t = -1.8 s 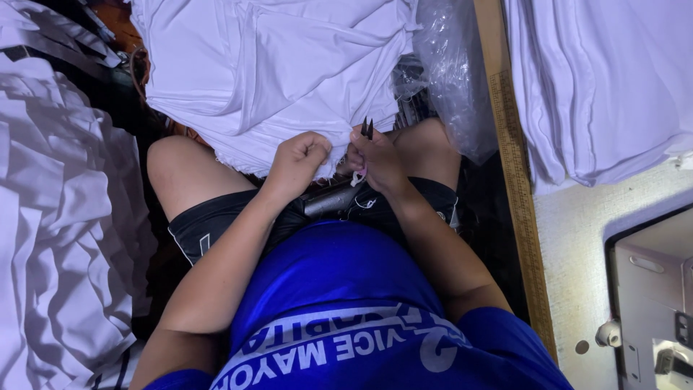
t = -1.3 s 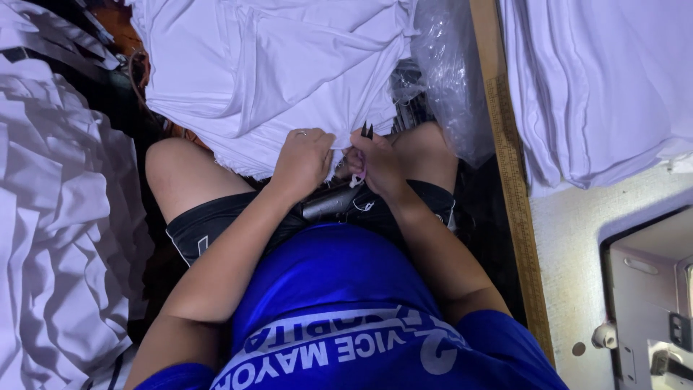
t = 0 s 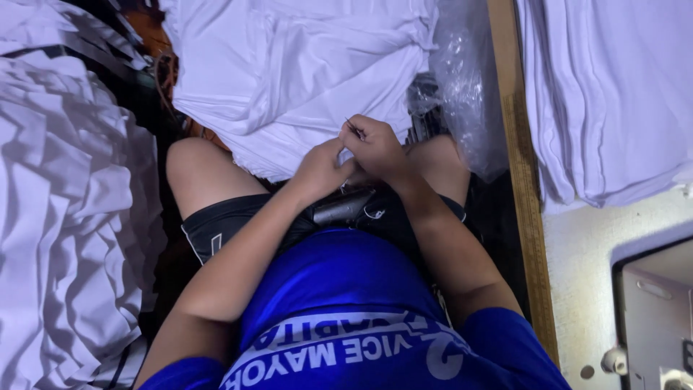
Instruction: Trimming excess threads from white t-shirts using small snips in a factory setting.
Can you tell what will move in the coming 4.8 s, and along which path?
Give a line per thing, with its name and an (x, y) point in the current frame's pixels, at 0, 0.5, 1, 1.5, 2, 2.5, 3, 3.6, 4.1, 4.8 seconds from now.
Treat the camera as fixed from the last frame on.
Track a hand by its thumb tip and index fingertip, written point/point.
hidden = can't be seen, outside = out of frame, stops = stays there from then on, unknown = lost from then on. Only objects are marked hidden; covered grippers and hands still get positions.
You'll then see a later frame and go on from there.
small thread snips with pink handle: (360, 135) (380, 142) (367, 154) (369, 152) (362, 147) (373, 158) (345, 198) (361, 133) (368, 137) (375, 143)
left hand: (354, 162)/(352, 152) (339, 130)/(339, 139) (336, 138)/(336, 154) (332, 127)/(332, 139) (336, 132)/(336, 144) (331, 127)/(333, 136) (324, 121)/(326, 129) (329, 129)/(330, 130) (333, 130)/(339, 126) (352, 144)/(347, 134)
right hand: (346, 135)/(345, 140) (365, 138)/(363, 134) (350, 150)/(354, 156) (357, 157)/(364, 139) (349, 150)/(353, 137) (352, 164)/(357, 149) (340, 202)/(332, 194) (345, 132)/(339, 126) (354, 122)/(358, 136) (355, 131)/(354, 138)

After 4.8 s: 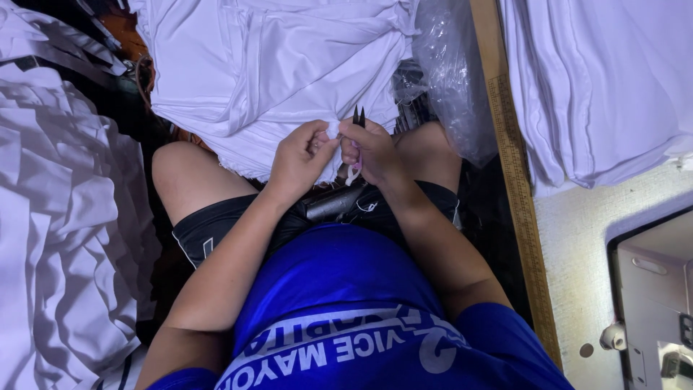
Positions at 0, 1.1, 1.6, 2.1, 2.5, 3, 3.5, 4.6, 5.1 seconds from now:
small thread snips with pink handle: (358, 136) (345, 163) (369, 139) (360, 121) (354, 91) (344, 112) (324, 165) (349, 136) (356, 159)
white t-shirt: (325, 96) (325, 97) (323, 97) (321, 96) (323, 70) (325, 65) hidden (294, 46) (294, 46)
left hand: (335, 140)/(330, 129) (321, 131)/(325, 138) (322, 132)/(328, 137) (333, 163)/(317, 144) (290, 72)/(294, 89) (291, 79)/(297, 79) unknown
right hand: (337, 126)/(337, 133) (337, 143)/(328, 156) (347, 130)/(346, 139) (339, 118)/(343, 123) (327, 84)/(327, 83) (324, 113)/(321, 110) (314, 166)/(314, 154) (328, 142)/(323, 136) (339, 154)/(335, 151)

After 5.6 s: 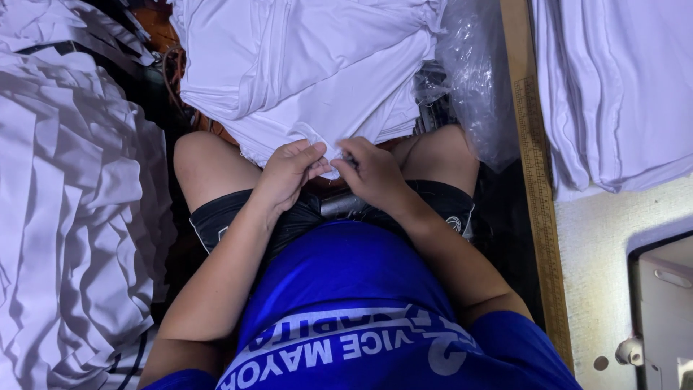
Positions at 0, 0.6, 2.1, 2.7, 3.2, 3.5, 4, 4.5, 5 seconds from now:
left hand: (325, 143)/(327, 154) (323, 143)/(327, 153) (308, 135)/(313, 142) (306, 137)/(309, 142) (309, 134)/(314, 139) (308, 139)/(313, 142) (314, 137)/(320, 144) stops
right hand: (337, 160)/(338, 146) (337, 163)/(342, 162) (346, 171)/(348, 154) (338, 167)/(341, 150) stops

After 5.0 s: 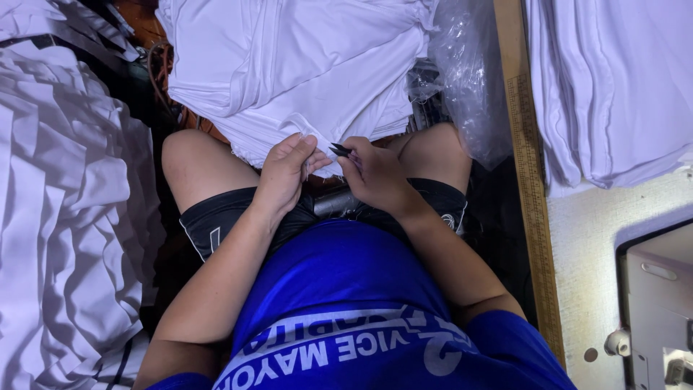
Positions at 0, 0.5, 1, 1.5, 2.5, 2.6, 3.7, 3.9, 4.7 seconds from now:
small thread snips with pink handle: (349, 156) (350, 155) (354, 145) (360, 176) (362, 130) (358, 122) (358, 153) (338, 141) (358, 153)
left hand: (312, 137)/(318, 146) (316, 137)/(322, 147) (317, 137)/(323, 145) (305, 125)/(312, 131) (306, 117)/(311, 129) (308, 122)/(314, 133) (290, 114)/(299, 119) (299, 119)/(309, 124) (319, 136)/(315, 154)
right hand: (340, 161)/(344, 147) (341, 161)/(345, 148) (335, 147)/(338, 131) (343, 178)/(346, 170) (342, 134)/(342, 139) (335, 117)/(338, 122) (337, 154)/(340, 159) (320, 145)/(327, 125) (339, 146)/(339, 142)

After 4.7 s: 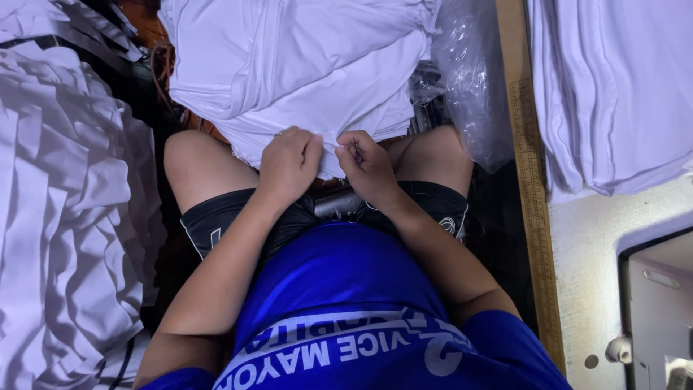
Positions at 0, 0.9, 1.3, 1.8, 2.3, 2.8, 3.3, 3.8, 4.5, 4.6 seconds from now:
small thread snips with pink handle: (358, 155) (342, 157) (358, 153) (361, 143) (344, 154) (363, 147) (361, 147) (355, 136) (358, 147) (359, 147)
white t-shirt: (332, 102) (331, 102) (331, 101) (333, 92) (332, 90) (340, 83) (326, 60) (336, 89) (330, 98) (331, 98)
left hand: (319, 139)/(314, 156) (321, 139)/(332, 134) (328, 136)/(330, 135) (290, 111)/(289, 110) (284, 109)/(281, 110) (285, 102)/(284, 103) (257, 30)/(256, 30) (332, 119)/(341, 115) (341, 149)/(330, 131) (340, 145)/(331, 132)
right hand: (339, 148)/(339, 144) (331, 154)/(326, 144) (343, 149)/(335, 140) (347, 142)/(339, 132) (325, 149)/(330, 155) (342, 142)/(343, 155) (346, 144)/(345, 149) (342, 128)/(343, 135) (344, 130)/(355, 142) (345, 130)/(353, 143)

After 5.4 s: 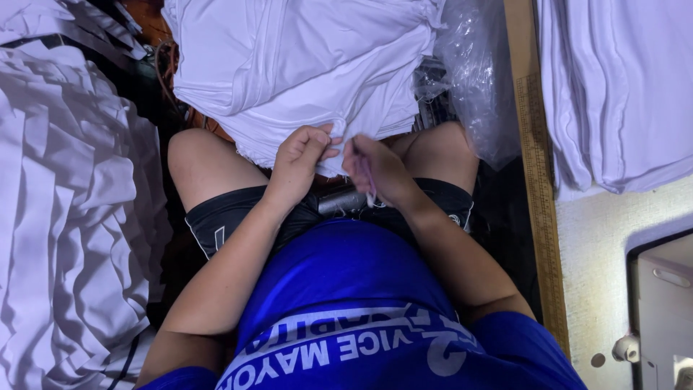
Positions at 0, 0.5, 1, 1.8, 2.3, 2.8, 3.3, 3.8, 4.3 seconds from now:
small thread snips with pink handle: (365, 170) (357, 168) (368, 140) (369, 143) (379, 143) (342, 190) (336, 162) (348, 143) (377, 140)
white t-shirt: (336, 95) (336, 98) (334, 99) (332, 100) (323, 43) (316, 46) stops
left hand: (322, 135)/(327, 146) (327, 143)/(332, 156) (329, 160)/(319, 187) (321, 178)/(321, 193) (274, 46)/(270, 32) (319, 157)/(321, 146) (332, 216)/(328, 217) (346, 172)/(344, 170) (324, 138)/(326, 147)
right hand: (351, 139)/(345, 158) (345, 146)/(343, 162) (348, 128)/(351, 133) (351, 133)/(354, 139) (358, 138)/(357, 145) (337, 191)/(348, 190) (329, 167)/(333, 157) (336, 145)/(338, 152) (362, 134)/(354, 142)

